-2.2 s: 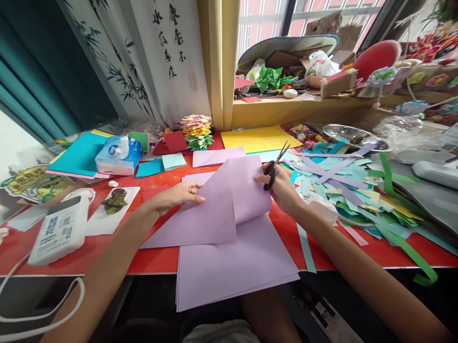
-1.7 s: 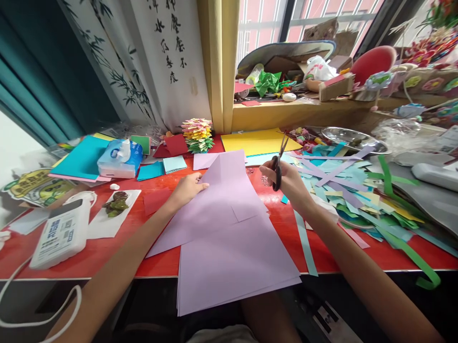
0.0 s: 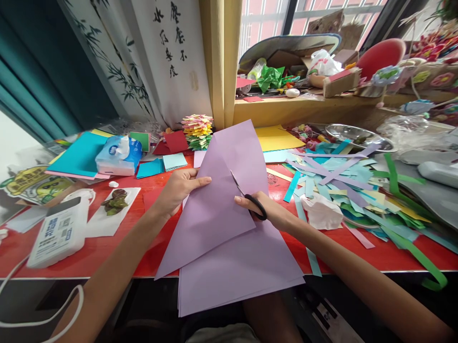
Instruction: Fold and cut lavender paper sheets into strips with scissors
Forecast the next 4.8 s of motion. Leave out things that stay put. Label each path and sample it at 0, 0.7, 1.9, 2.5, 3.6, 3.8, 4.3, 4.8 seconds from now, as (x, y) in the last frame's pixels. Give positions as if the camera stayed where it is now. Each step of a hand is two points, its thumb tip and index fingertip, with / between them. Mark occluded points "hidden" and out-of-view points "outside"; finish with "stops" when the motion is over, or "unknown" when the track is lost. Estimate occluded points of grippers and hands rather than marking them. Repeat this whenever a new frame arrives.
folded lavender paper sheet: (215, 208) (216, 208) (217, 211) (218, 213) (220, 219) (221, 221) (222, 228) (224, 231)
left hand: (214, 177)/(215, 171) (213, 177)/(214, 171) (217, 183)/(217, 179) (219, 186)/(220, 182) (225, 191)/(224, 192) (226, 191)/(224, 193) (228, 197)/(227, 198) (231, 200)/(227, 202)

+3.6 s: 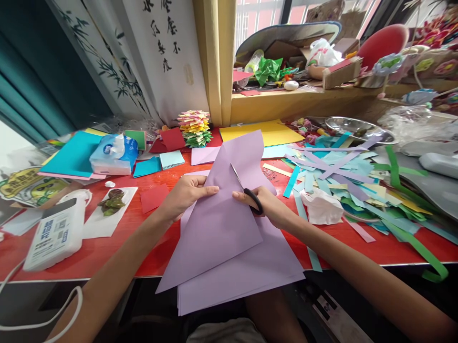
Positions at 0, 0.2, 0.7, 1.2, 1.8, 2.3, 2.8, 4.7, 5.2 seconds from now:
black-handled scissors: (246, 192) (246, 192) (248, 190) (249, 190) (251, 189) (252, 188) (251, 187) (291, 170) (291, 170)
folded lavender paper sheet: (218, 217) (219, 219) (220, 226) (222, 229) (223, 236) (224, 238) (224, 240) hidden hidden
lavender paper offcut strip: hidden hidden hidden hidden hidden hidden hidden (264, 212) (252, 180)
left hand: (222, 188)/(222, 189) (223, 189)/(222, 191) (225, 195)/(224, 195) (228, 197)/(225, 199) (231, 199)/(227, 204) (232, 202)/(229, 206) (234, 204)/(231, 207) unknown
right hand: (233, 196)/(254, 206) (233, 197)/(256, 205) (234, 193)/(257, 203) (234, 193)/(258, 203) (236, 190)/(259, 201) (236, 189)/(261, 200) (236, 189)/(261, 199) (252, 194)/(261, 188) (258, 170)/(259, 154)

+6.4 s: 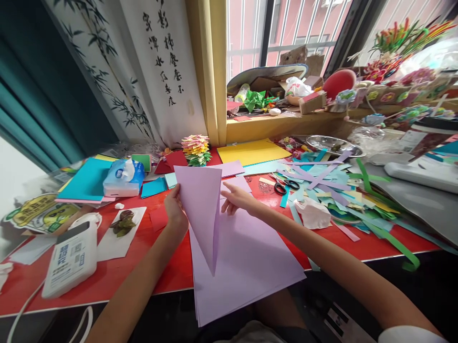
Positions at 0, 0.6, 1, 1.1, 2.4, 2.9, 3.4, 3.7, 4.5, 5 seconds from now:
folded lavender paper sheet: (212, 207) (226, 212) (247, 229) (249, 228) (255, 256) (245, 244) (241, 233) (236, 225) (232, 220) (234, 223)
lavender paper offcut strip: (236, 187) (228, 187) (222, 187) stops
right hand: (221, 192)/(223, 183) (242, 201)/(241, 209) (259, 212)/(273, 224) (261, 211)/(277, 224) (266, 212)/(276, 221) (296, 254)/(278, 230) (267, 216)/(277, 223) (261, 209)/(273, 212) (254, 202)/(256, 196) (253, 202)/(256, 192)

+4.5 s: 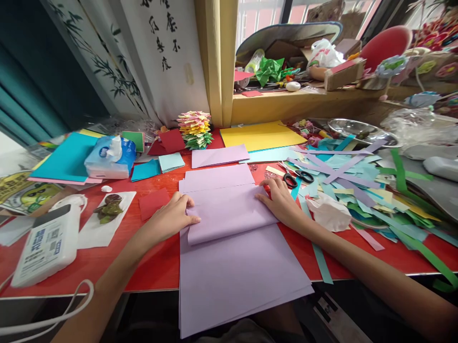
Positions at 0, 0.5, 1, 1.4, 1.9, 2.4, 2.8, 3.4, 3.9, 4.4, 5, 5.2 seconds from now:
folded lavender paper sheet: (230, 213) (232, 218) (234, 210) (231, 207) (229, 204) (232, 207) stops
left hand: (200, 217)/(193, 210) (203, 215)/(198, 217) (199, 199)/(193, 186) (195, 195)/(189, 187) (192, 193)/(186, 188) (195, 196)/(190, 188) (194, 195)/(191, 189) (195, 196)/(193, 191) (195, 197)/(193, 190) (195, 197)/(192, 192) (191, 198)/(189, 194) (191, 196)/(189, 191)
right hand: (258, 194)/(260, 188) (257, 194)/(260, 182) (269, 184)/(270, 190) (269, 185)/(265, 187) (268, 188)/(262, 186) (274, 183)/(274, 195) (275, 183)/(284, 196) (276, 182)/(289, 198) (277, 182)/(288, 197) (280, 181)/(286, 197) (282, 182)/(281, 190) (282, 182)/(280, 189)

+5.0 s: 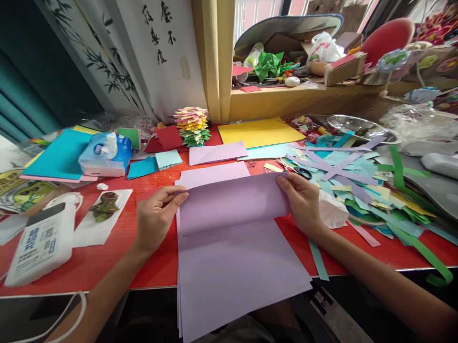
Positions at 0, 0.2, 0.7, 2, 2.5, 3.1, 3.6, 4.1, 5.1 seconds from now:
left hand: (187, 195)/(185, 192) (187, 194)/(185, 189) (187, 194)/(184, 189) (185, 192)/(183, 189) (187, 194)/(185, 190) (188, 195)/(186, 189) (189, 196)/(186, 189) (190, 196)/(187, 189) (193, 205)/(207, 201)
right hand: (280, 179)/(279, 187) (279, 179)/(277, 186) (280, 180)/(278, 186) (278, 181)/(277, 185) (277, 180)/(283, 193) (276, 180)/(279, 192) (277, 179)/(284, 193) (278, 179)/(283, 193) (269, 185)/(266, 188)

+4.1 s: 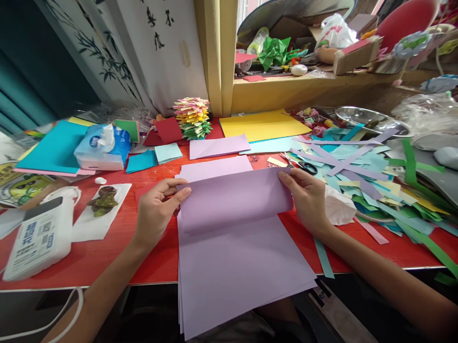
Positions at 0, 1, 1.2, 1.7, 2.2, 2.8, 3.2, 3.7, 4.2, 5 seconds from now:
left hand: (190, 190)/(187, 183) (194, 200)/(208, 196) (194, 204)/(209, 198) (197, 206)/(208, 199) (198, 206)/(209, 199) (199, 205)/(209, 199) (191, 200)/(209, 199) (261, 235)/(270, 222) (231, 246)/(243, 232) (178, 263)/(202, 242)
right hand: (283, 173)/(289, 188) (273, 179)/(270, 182) (272, 184)/(266, 184) (272, 186)/(272, 195) (270, 185)/(266, 180) (266, 206)/(260, 188) (264, 218)/(262, 186) (264, 217)/(261, 187) (264, 219)/(262, 187) (229, 263)/(216, 231)

